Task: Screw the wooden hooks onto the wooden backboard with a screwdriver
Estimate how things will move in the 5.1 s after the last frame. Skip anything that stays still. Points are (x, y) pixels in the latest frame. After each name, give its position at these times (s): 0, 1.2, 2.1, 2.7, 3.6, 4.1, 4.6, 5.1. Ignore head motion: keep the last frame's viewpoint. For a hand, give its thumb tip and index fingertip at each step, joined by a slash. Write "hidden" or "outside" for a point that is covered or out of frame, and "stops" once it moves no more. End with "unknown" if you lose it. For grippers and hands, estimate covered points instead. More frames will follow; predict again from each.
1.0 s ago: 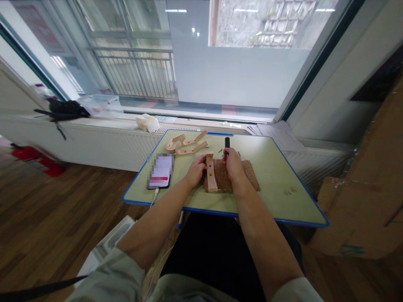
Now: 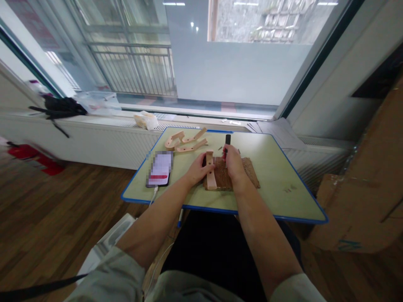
black-handled screwdriver: (227, 143) (224, 145) (226, 143) (225, 142) (222, 152) (225, 148) (229, 145) (226, 148)
small metal screw: hidden hidden (220, 149) (211, 153) (206, 161) (208, 162) (210, 164) (211, 165)
left hand: (213, 166)/(213, 155) (206, 164)/(212, 156) (205, 163)/(212, 157) (198, 157)/(202, 154) (204, 159)/(205, 161) (210, 167)/(210, 171) (209, 172)/(210, 174) (210, 174)/(209, 174)
right hand: (226, 146)/(224, 151) (224, 153)/(224, 150) (225, 148)/(225, 148) (213, 149)/(221, 151) (212, 155)/(213, 158) (216, 152)/(220, 158) (224, 145)/(224, 153) (218, 147)/(217, 153)

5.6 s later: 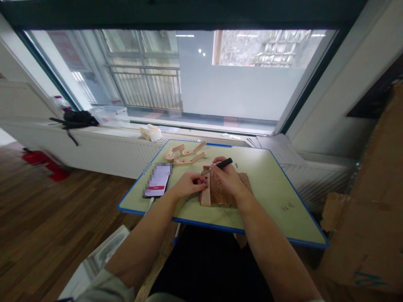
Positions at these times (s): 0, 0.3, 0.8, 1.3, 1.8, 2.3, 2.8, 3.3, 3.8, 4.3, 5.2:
black-handled screwdriver: (222, 165) (222, 159) (213, 162) (213, 162) (211, 163) (210, 163) (214, 164) (211, 163) stops

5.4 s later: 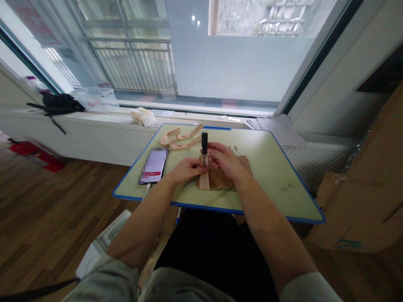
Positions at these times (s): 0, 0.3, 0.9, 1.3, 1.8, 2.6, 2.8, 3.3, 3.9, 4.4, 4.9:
black-handled screwdriver: (205, 145) (196, 146) (203, 146) (207, 146) (207, 144) (203, 145) (205, 145) stops
right hand: (207, 151)/(204, 147) (204, 157)/(198, 149) (201, 156)/(199, 154) (203, 152)/(204, 152) (207, 149)/(203, 148) (204, 152)/(202, 155) (204, 154)/(204, 153) (206, 151)/(204, 150) stops

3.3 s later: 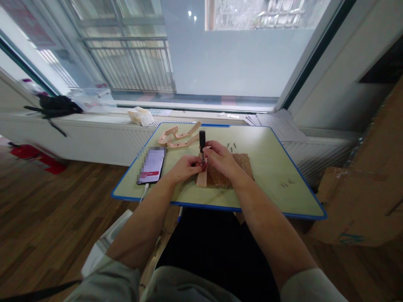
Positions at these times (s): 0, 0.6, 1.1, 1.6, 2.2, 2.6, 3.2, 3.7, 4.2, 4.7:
black-handled screwdriver: (202, 143) (206, 142) (205, 142) (204, 143) (201, 143) (207, 143) (212, 143) (208, 142) (207, 143) (199, 145)

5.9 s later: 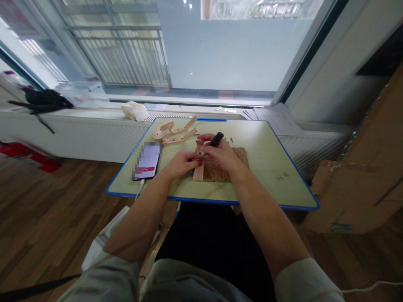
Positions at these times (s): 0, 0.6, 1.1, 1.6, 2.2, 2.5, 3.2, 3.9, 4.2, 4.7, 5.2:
black-handled screwdriver: (214, 143) (208, 139) (206, 138) (206, 137) (204, 136) (207, 137) (200, 137) (181, 148) (175, 152) (173, 132) (208, 131)
left hand: (201, 163)/(205, 162) (203, 162)/(205, 163) (202, 163)/(205, 163) (200, 163)/(202, 162) (200, 162)/(203, 162) (199, 163)/(203, 162) (197, 157)/(202, 159) (189, 149)/(192, 149) (183, 157)/(181, 154) (178, 137)/(174, 130) (206, 139)/(203, 131)
right hand: (202, 148)/(200, 139) (200, 143)/(199, 142) (200, 144)/(198, 141) (203, 141)/(198, 140) (202, 141)/(199, 142) (201, 142)/(202, 142) (201, 143)/(201, 143) (201, 147)/(200, 145) (205, 142)/(205, 141) (203, 145)/(202, 145) (208, 138)/(205, 135)

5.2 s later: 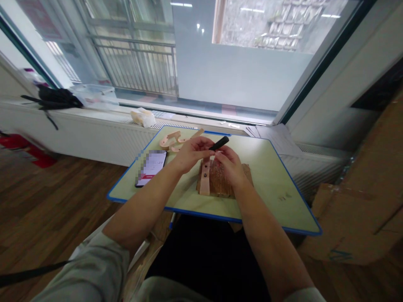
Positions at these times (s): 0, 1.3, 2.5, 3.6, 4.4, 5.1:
black-handled screwdriver: (217, 146) (210, 155) stops
left hand: (214, 154)/(212, 146) (210, 164)/(207, 160) stops
right hand: (215, 152)/(213, 149) (208, 160)/(206, 155) (207, 160)/(206, 155) (209, 158)/(207, 153) stops

